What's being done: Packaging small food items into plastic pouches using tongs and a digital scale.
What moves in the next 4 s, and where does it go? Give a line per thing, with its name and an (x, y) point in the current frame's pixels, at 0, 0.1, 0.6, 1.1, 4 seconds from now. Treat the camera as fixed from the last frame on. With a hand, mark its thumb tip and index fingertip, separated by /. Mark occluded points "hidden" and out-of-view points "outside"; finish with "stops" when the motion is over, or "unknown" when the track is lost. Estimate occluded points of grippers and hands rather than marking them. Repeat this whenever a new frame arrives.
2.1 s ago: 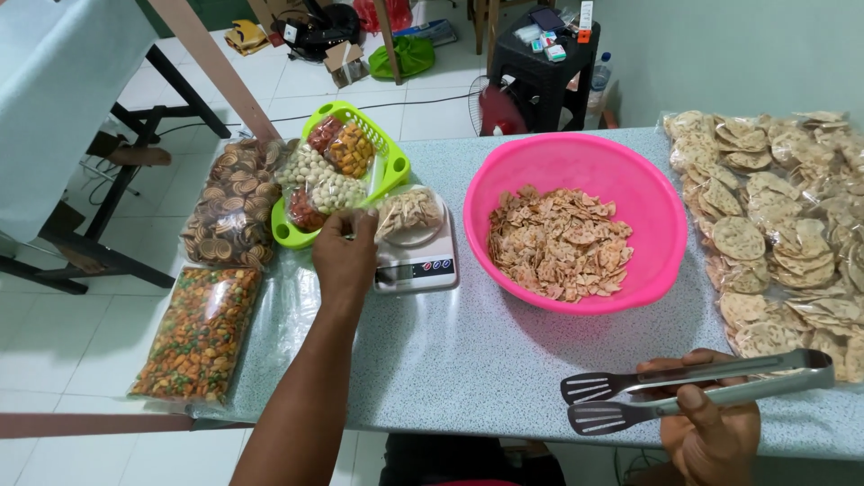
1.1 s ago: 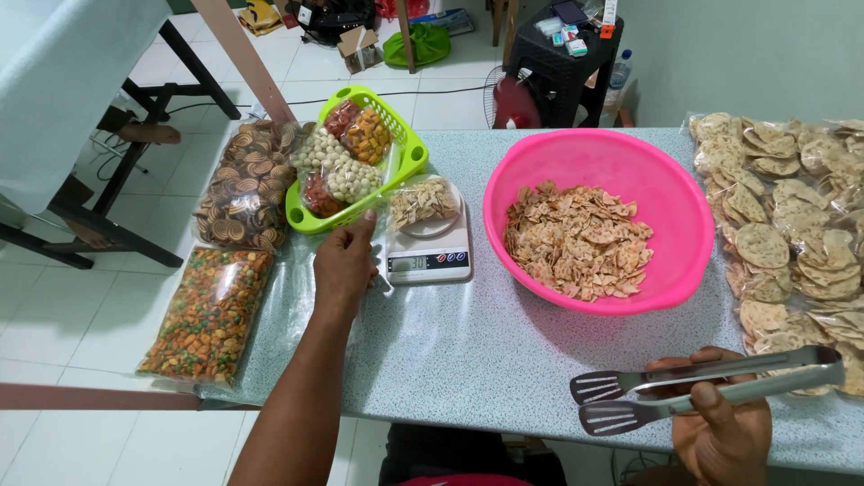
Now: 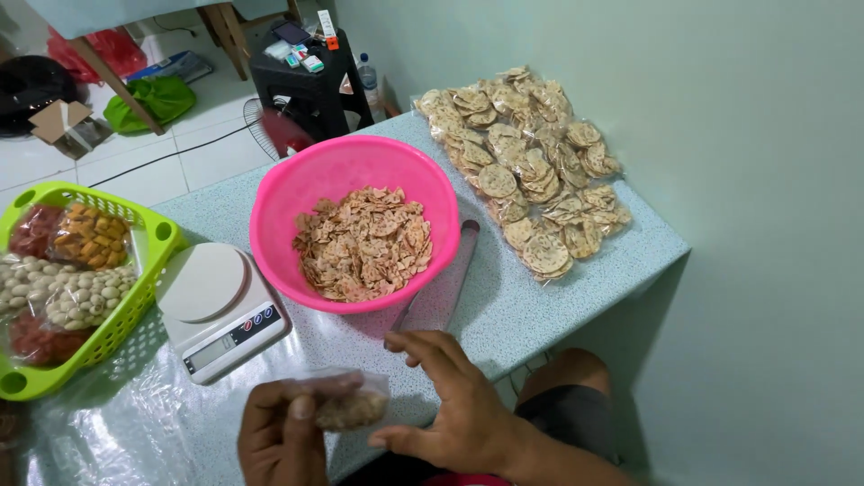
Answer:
small clear pouch of chips: (348, 405) (354, 399) (374, 393) (366, 414) (650, 187)
left hand: (301, 399)/(311, 394) (315, 395)/(333, 388) (340, 391)/(343, 380) (329, 404)/(303, 376) unknown
right hand: (378, 437)/(390, 341) (376, 420)/(379, 365) (398, 379)/(394, 373) (386, 433)/(377, 387) (673, 192)/(667, 204)

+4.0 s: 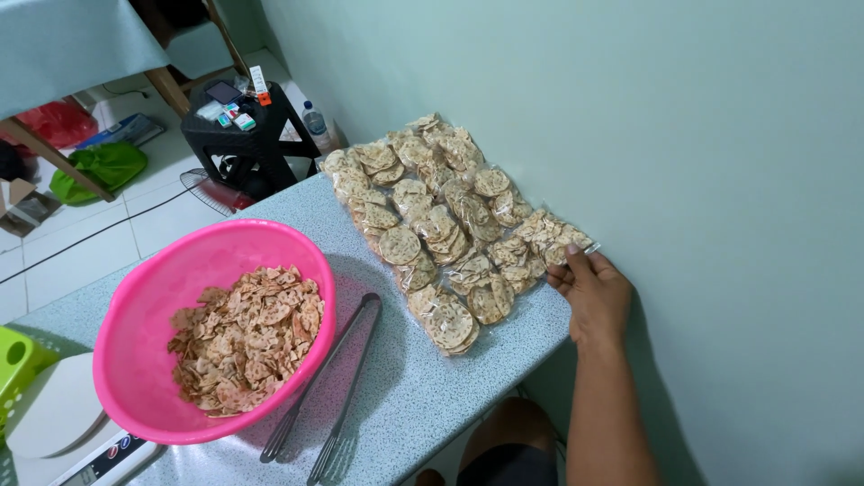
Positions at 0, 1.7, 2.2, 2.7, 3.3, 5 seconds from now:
right hand: (571, 245)/(570, 256) (446, 336)/(486, 272) (410, 388)/(423, 360) (367, 380)/(384, 399) (416, 343)/(430, 365) outside

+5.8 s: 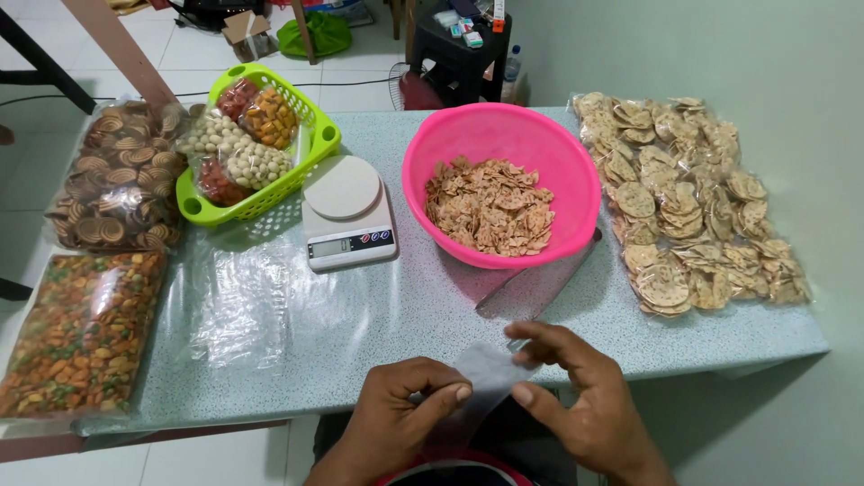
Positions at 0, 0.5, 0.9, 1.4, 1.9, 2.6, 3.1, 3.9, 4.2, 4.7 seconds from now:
metal slotted tongs: (556, 282) (556, 282) (556, 282) (556, 282) (556, 282) (556, 282) (567, 289) (736, 244) (599, 143) (531, 163)
small clear plastic pouch: (481, 381) (476, 391) (477, 383) (467, 384) (470, 388) (462, 359) (467, 327) (456, 316) stops
left hand: (468, 392)/(467, 394) (477, 394)/(469, 337) (469, 390)/(467, 344) (478, 406)/(477, 350) (456, 396)/(473, 373) (458, 369)/(470, 351) (462, 335)/(470, 325) (453, 322)/(461, 317) stops
right hand: (516, 388)/(514, 332) (493, 379)/(505, 382) (497, 394)/(516, 345) (496, 389)/(493, 380) (487, 380)/(484, 392) (536, 323)/(537, 297) (535, 291)/(579, 327) (722, 226)/(754, 168) (561, 147)/(573, 130) (535, 121)/(520, 150)

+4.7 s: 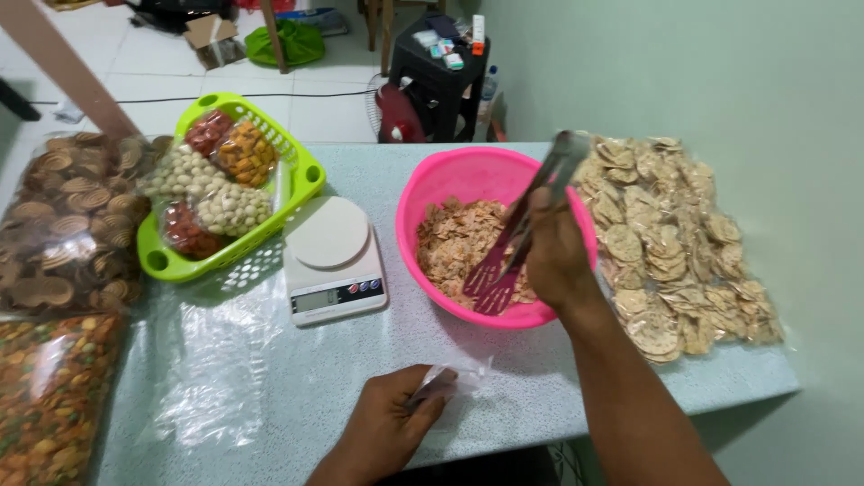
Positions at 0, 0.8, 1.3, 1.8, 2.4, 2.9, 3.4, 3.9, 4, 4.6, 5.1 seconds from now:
metal slotted tongs: (527, 223) (561, 241) (514, 233) (598, 214) (577, 249) (558, 220) (569, 217) (587, 264) (570, 279) (580, 224) (546, 229)
small clear plastic pouch: (454, 382) (446, 377) (447, 373) (443, 370) (450, 353) (449, 356) (445, 359) stops
left hand: (445, 396)/(453, 381) (447, 394)/(456, 382) (444, 390)/(450, 389) (450, 389)/(455, 379) (457, 383)/(461, 360) (456, 385)/(460, 355) (451, 385)/(455, 360) (450, 389)/(452, 355) (449, 389)/(452, 356) (450, 386)/(449, 372) (446, 384)/(447, 372)
right hand: (536, 192)/(518, 214) (525, 258)/(534, 254) (476, 257)/(481, 253) (560, 223)/(567, 218) (541, 282)/(542, 248) (516, 229)/(530, 244) (530, 227)/(538, 242) (575, 261)/(578, 249) (557, 279)/(568, 263) (539, 229)/(553, 236) (509, 240)/(520, 250)

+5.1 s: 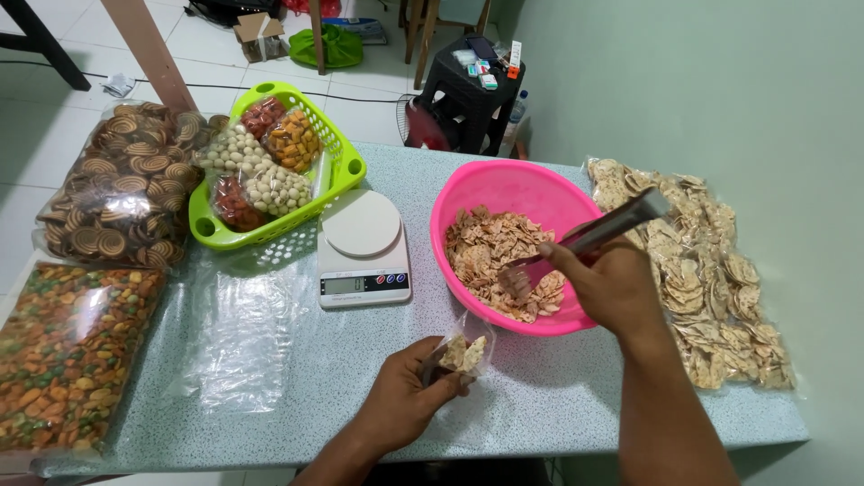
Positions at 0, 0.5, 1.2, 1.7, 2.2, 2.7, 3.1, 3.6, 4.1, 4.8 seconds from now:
metal slotted tongs: (583, 242) (624, 259) (536, 345) (517, 341) (619, 347) (676, 297) (566, 267) (581, 312) (613, 305) (566, 264)
small clear plastic pouch: (463, 352) (465, 350) (456, 355) (458, 360) (476, 371) (506, 350) (513, 356) (491, 333) (485, 335) (490, 341)
left hand: (468, 379)/(469, 368) (467, 379)/(470, 366) (464, 384)/(471, 365) (473, 396)/(476, 359) (485, 413)/(492, 368) (492, 392)/(494, 372) (491, 393)/(497, 375) (479, 370)/(485, 356) (477, 363)/(481, 352) (477, 371)/(476, 363)
right hand: (545, 249)/(552, 261) (599, 266)/(603, 250) (514, 379)/(489, 351) (512, 377)/(504, 359) (550, 375)/(581, 355) (622, 338)/(628, 315) (563, 311)/(582, 299) (558, 338)/(567, 311) (562, 334)/(571, 325) (555, 310)/(580, 299)

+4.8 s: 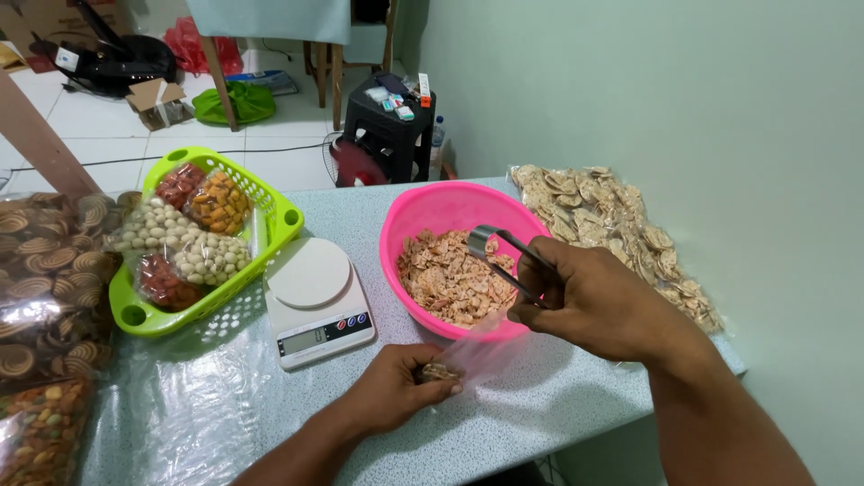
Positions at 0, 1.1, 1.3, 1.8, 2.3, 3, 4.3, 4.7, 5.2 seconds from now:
metal slotted tongs: (517, 267) (523, 281) (511, 277) (589, 285) (536, 291) (570, 277) (545, 277) (564, 266) (533, 322)
small clear plastic pouch: (466, 356) (458, 341) (458, 342) (454, 339) (455, 335) (460, 343) (468, 358) stops
left hand: (459, 390)/(457, 383) (457, 374)/(458, 363) (458, 377)/(462, 361) (457, 371)/(459, 360) (454, 372)/(462, 354) (456, 372)/(464, 357) (458, 388)/(459, 390) (458, 384)/(453, 385) (456, 377)/(459, 368)
right hand: (518, 311)/(537, 296) (509, 316)/(522, 290) (499, 314)/(517, 299) (535, 303)/(541, 274) (519, 311)/(538, 284) (531, 304)/(528, 237) (513, 319)/(525, 293) (530, 308)/(532, 272) (519, 355)/(531, 334)

